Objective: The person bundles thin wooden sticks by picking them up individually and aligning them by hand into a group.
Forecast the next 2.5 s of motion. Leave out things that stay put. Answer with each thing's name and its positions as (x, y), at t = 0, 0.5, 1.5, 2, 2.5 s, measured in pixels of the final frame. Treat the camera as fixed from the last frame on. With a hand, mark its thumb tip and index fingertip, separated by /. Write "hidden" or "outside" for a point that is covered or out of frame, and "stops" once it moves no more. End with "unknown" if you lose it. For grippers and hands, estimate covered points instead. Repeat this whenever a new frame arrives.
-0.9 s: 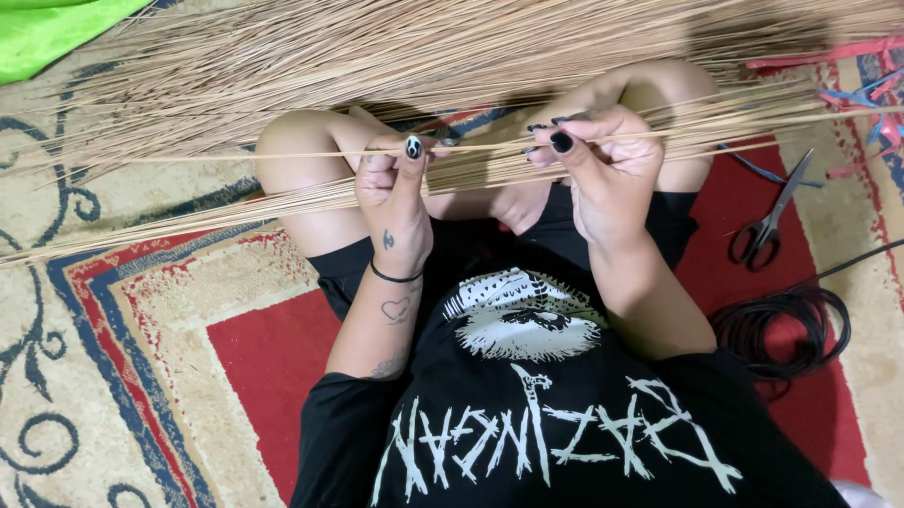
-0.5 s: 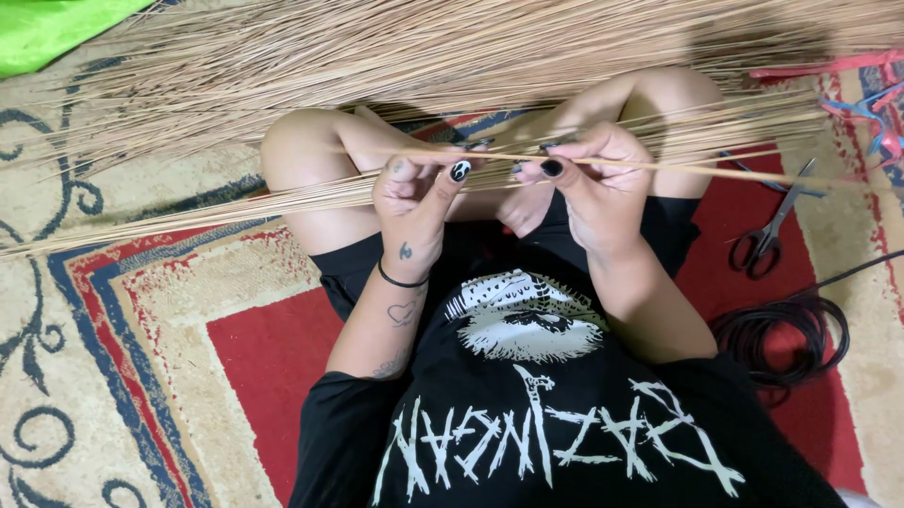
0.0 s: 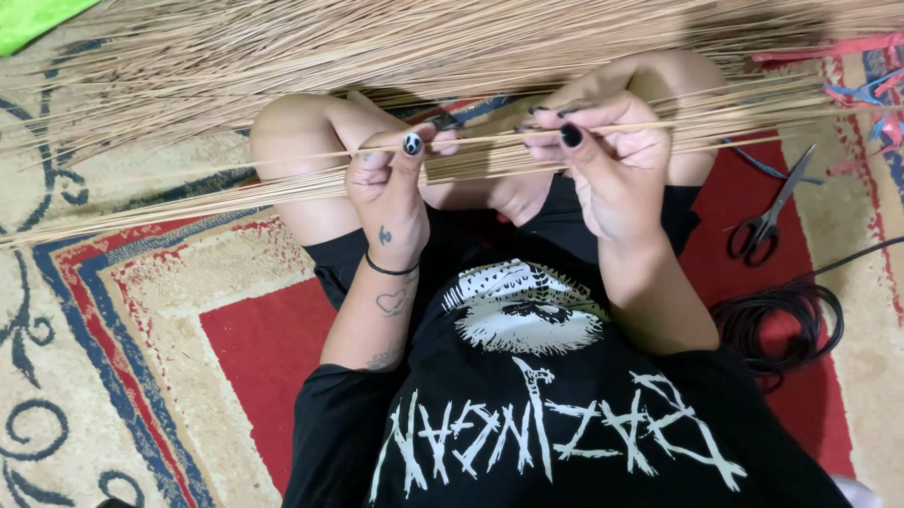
single thin wooden stick: (492, 138) (496, 142) (503, 140) (503, 136) (511, 133)
left hand: (420, 141)/(427, 136) (448, 159)/(447, 123) (444, 139)/(444, 131) (416, 129)/(413, 125) (407, 130)/(404, 127)
right hand: (563, 133)/(572, 122) (577, 129)/(599, 128) (566, 125)/(578, 121) (579, 124)/(589, 105) (585, 127)/(599, 119)

